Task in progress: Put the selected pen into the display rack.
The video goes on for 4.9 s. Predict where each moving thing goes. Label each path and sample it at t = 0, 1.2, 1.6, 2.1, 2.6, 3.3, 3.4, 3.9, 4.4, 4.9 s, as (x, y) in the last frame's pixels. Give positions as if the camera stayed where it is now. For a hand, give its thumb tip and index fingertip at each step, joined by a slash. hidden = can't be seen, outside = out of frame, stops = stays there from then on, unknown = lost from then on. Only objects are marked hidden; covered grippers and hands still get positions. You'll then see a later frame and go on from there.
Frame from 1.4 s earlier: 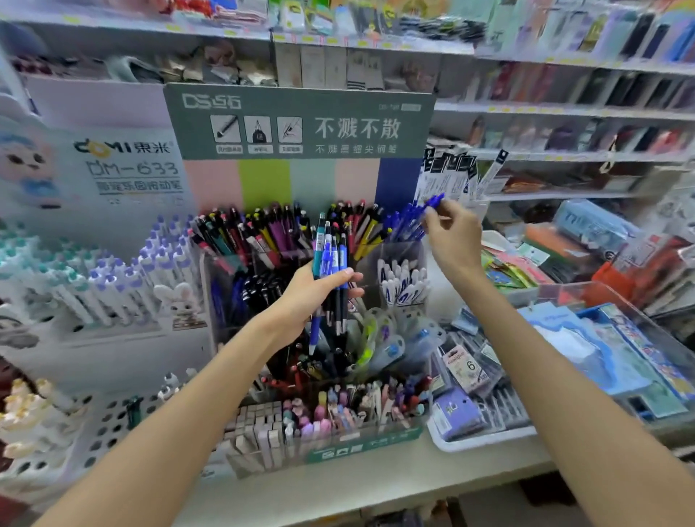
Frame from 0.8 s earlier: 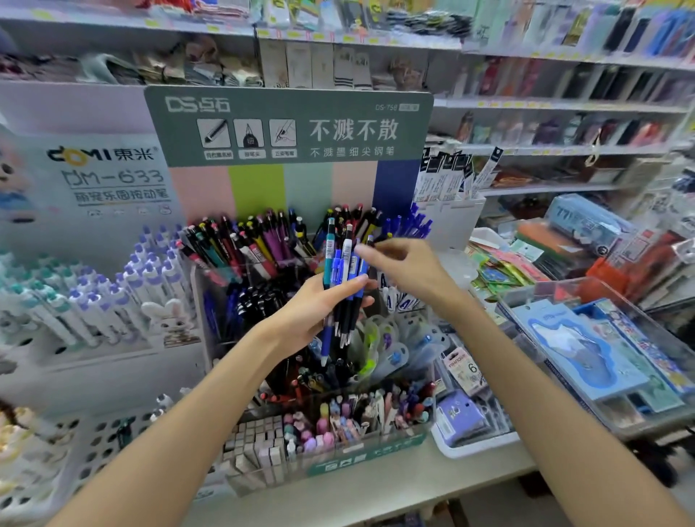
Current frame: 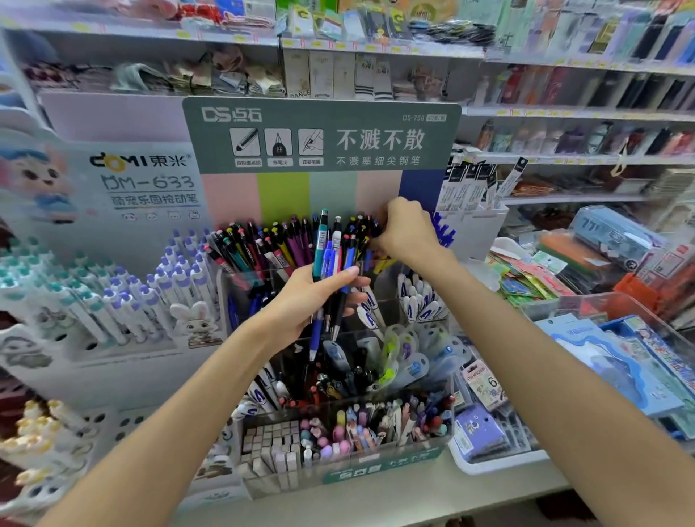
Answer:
first bunch of assorted pens: (329, 279) (333, 272) (344, 272) (331, 267) (280, 251) (284, 260) (290, 261) (312, 276) (316, 271) (310, 268)
pink and black pen: (345, 277) (348, 272) (360, 275) (386, 254) (381, 221) (353, 258) (352, 258) hidden hidden hidden
white and navy pen: (335, 266) (339, 258) (353, 259) (342, 256) (291, 242) (295, 250) (303, 252) (392, 249) (387, 237) (378, 253)
translucent blue pen: (320, 299) (326, 285) (338, 287) (326, 284) (276, 271) (280, 279) (285, 282) (311, 293) (314, 290) (306, 293)
teal and black pen: (319, 258) (325, 250) (335, 253) (325, 248) (272, 232) (276, 242) (284, 243) (309, 257) (313, 253) (310, 244)
left hand: (357, 266)/(359, 267) (358, 250)/(364, 256) (372, 255)/(377, 257) (361, 259)/(367, 256) (309, 238)/(318, 236) (316, 245)/(322, 246) (325, 248)/(329, 255) (346, 259)/(356, 268) (349, 254)/(355, 265) (329, 241)/(337, 262)
right hand: (372, 244)/(383, 231) (377, 234)/(387, 221) (369, 237)/(368, 236) (414, 220)/(410, 219) (405, 185)/(408, 182) (355, 242)/(360, 237) (353, 241)/(362, 228) (408, 224)/(395, 225) (392, 217)/(399, 210) (381, 233)/(390, 209)

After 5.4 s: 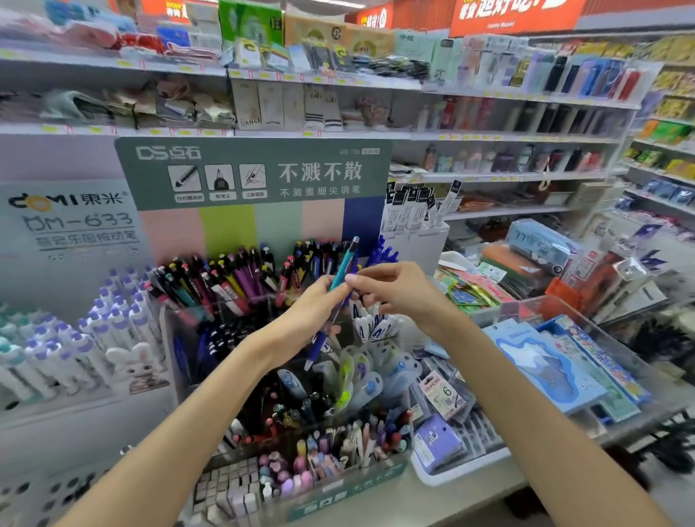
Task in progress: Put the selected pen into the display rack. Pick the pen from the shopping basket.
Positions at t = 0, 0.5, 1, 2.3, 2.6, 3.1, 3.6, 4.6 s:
first bunch of assorted pens: (335, 296) (313, 272) (301, 275) hidden hidden hidden hidden hidden
translucent blue pen: (327, 326) (436, 233) (390, 243) hidden hidden hidden hidden hidden
purple and black pen: hidden (319, 278) (307, 283) (338, 267) (327, 272) (326, 274) (329, 279) hidden
teal and black pen: (340, 274) (307, 263) (295, 262) (269, 246) (268, 222) (291, 238) (299, 265) hidden
left hand: (348, 279)/(356, 284) (320, 260)/(334, 263) (309, 263)/(319, 260) (266, 228)/(281, 261) (270, 223)/(285, 220) (303, 248)/(282, 197) (301, 269)/(296, 233) (505, 517)/(505, 489)
right hand: (347, 274)/(349, 277) (454, 217)/(455, 210) (397, 223)/(401, 218) (342, 245)/(342, 243) (325, 262)/(336, 240) (325, 263)/(332, 250) (334, 255)/(334, 244) outside

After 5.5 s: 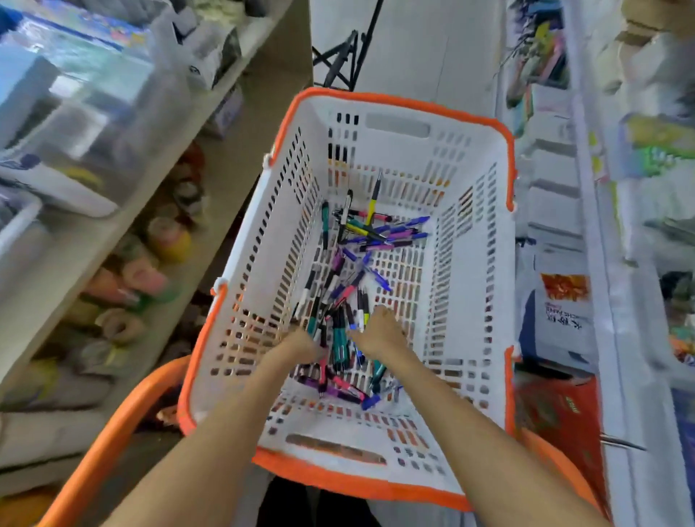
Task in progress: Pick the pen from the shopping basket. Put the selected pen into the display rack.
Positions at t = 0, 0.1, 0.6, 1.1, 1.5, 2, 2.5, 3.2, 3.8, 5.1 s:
second bunch of assorted pens: (339, 339) (339, 339) (327, 336) (318, 351) (336, 324) (330, 292) (347, 332) (332, 351) (315, 335) outside
yellow and black pen: hidden hidden hidden (323, 360) (344, 324) (341, 298) (354, 350) (335, 362) (339, 321) outside
blue and black pen: hidden hidden hidden hidden hidden hidden hidden hidden (332, 351) outside
left hand: (324, 348)/(295, 336) (335, 349)/(289, 330) (329, 336)/(315, 350) (337, 332)/(323, 345) (347, 302)/(353, 315) (349, 280)/(358, 286) (375, 348)/(376, 340) (359, 361)/(348, 364) (355, 308)/(356, 348) outside
right hand: (347, 328)/(379, 307) (341, 328)/(380, 304) (332, 340)/(348, 322) (328, 355)/(329, 344) (368, 326)/(360, 332) (366, 309)/(345, 314) (342, 328)/(342, 329) (362, 361)/(323, 307) (338, 362)/(342, 359) outside

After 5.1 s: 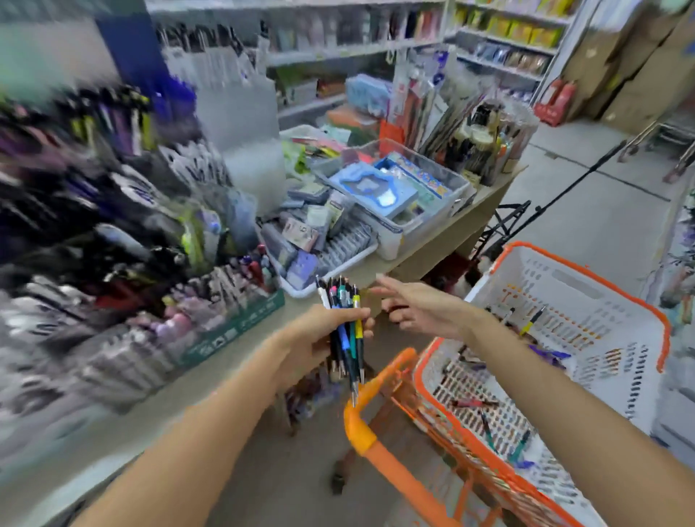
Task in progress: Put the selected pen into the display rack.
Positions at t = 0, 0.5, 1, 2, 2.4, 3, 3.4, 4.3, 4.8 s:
second bunch of assorted pens: (343, 331) (129, 289) outside outside outside outside outside outside outside
yellow and black pen: (358, 326) (152, 277) outside hidden hidden hidden hidden hidden hidden
blue and black pen: (345, 342) (134, 309) outside outside outside outside outside outside outside
white and black pen: (326, 304) (93, 267) outside outside outside outside outside outside outside
left hand: (369, 317)/(367, 321) (160, 256)/(167, 274) outside outside outside outside outside outside outside
right hand: (375, 277)/(365, 297) (146, 244)/(145, 259) outside outside outside outside outside outside outside

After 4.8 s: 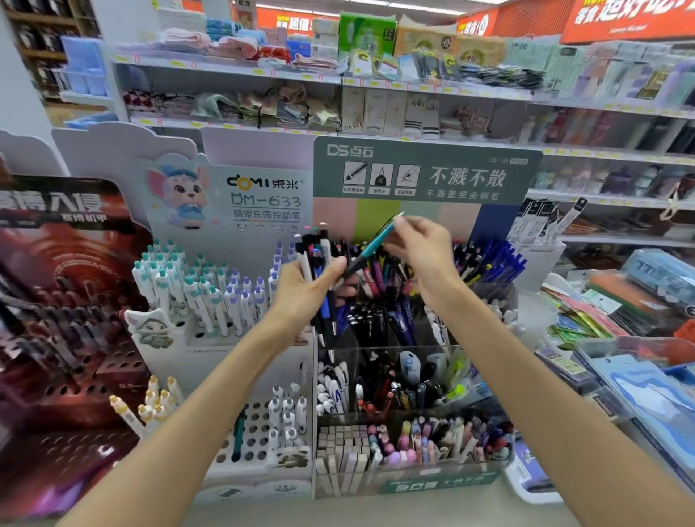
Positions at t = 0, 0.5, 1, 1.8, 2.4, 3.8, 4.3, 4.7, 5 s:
second bunch of assorted pens: (318, 285) (273, 291) (318, 298) (313, 291) (351, 309) (398, 309) (391, 288) (428, 314) hidden
teal and black pen: (369, 250) (347, 272) hidden hidden hidden hidden hidden hidden hidden
white and black pen: (328, 266) (283, 277) (339, 271) (388, 270) hidden hidden hidden hidden hidden
gray and black pen: hidden hidden hidden (317, 280) (372, 283) hidden hidden hidden hidden
blue and black pen: (325, 308) (281, 316) (317, 321) (323, 315) (351, 328) (470, 264) (451, 271) hidden hidden
pink and black pen: hidden hidden hidden hidden hidden (403, 302) (396, 280) (434, 309) (457, 264)
white and black pen: (306, 274) (260, 281) (308, 287) (304, 283) (345, 295) (394, 312) (390, 295) (424, 316) (396, 267)
left hand: (343, 259)/(348, 269) (295, 260)/(298, 272) (347, 275)/(350, 285) (340, 262)/(344, 269) (385, 288)/(391, 292) (414, 277)/(430, 280) (393, 253)/(416, 271) (438, 286)/(450, 305) (409, 256)/(393, 226)
right hand: (394, 221)/(387, 221) (343, 252)/(349, 241) (338, 251)/(338, 255) (385, 251)/(392, 238) (375, 264)/(373, 267) (514, 236)/(512, 239) (456, 253)/(460, 248) (425, 251)/(419, 260) (472, 224)/(457, 236)

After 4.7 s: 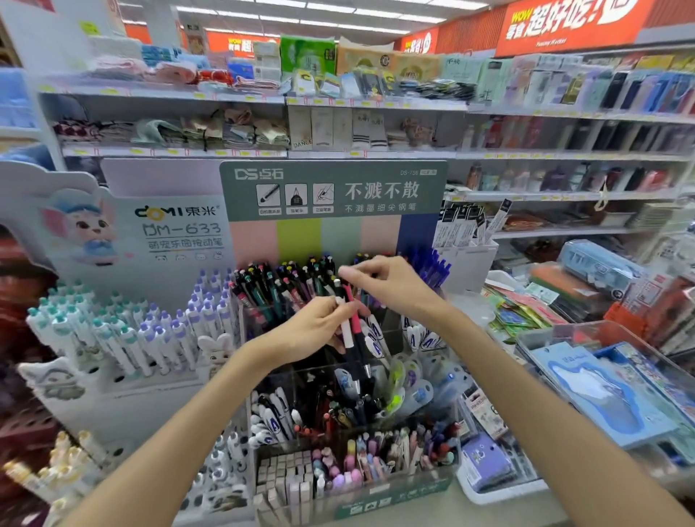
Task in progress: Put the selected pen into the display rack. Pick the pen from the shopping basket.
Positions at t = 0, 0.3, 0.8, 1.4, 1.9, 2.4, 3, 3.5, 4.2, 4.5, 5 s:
pink and black pen: (356, 324) (377, 276) (397, 267) (367, 256) (348, 269) (337, 282) hidden hidden hidden hidden hidden
white and black pen: (346, 332) (315, 286) (291, 255) (306, 292) (301, 298) hidden hidden hidden hidden hidden hidden
left hand: (358, 300)/(372, 318) (326, 274)/(309, 245) (299, 246)/(280, 228) (303, 279)/(297, 271) (310, 285)/(298, 265) (285, 280)/(285, 270) (413, 382)/(418, 372) outside outside outside outside
right hand: (342, 267)/(340, 276) (385, 236)/(375, 249) (408, 224)/(399, 234) (387, 217)/(379, 224) (357, 241)/(360, 234) (330, 267)/(339, 258) (460, 387)/(457, 375) outside outside outside outside

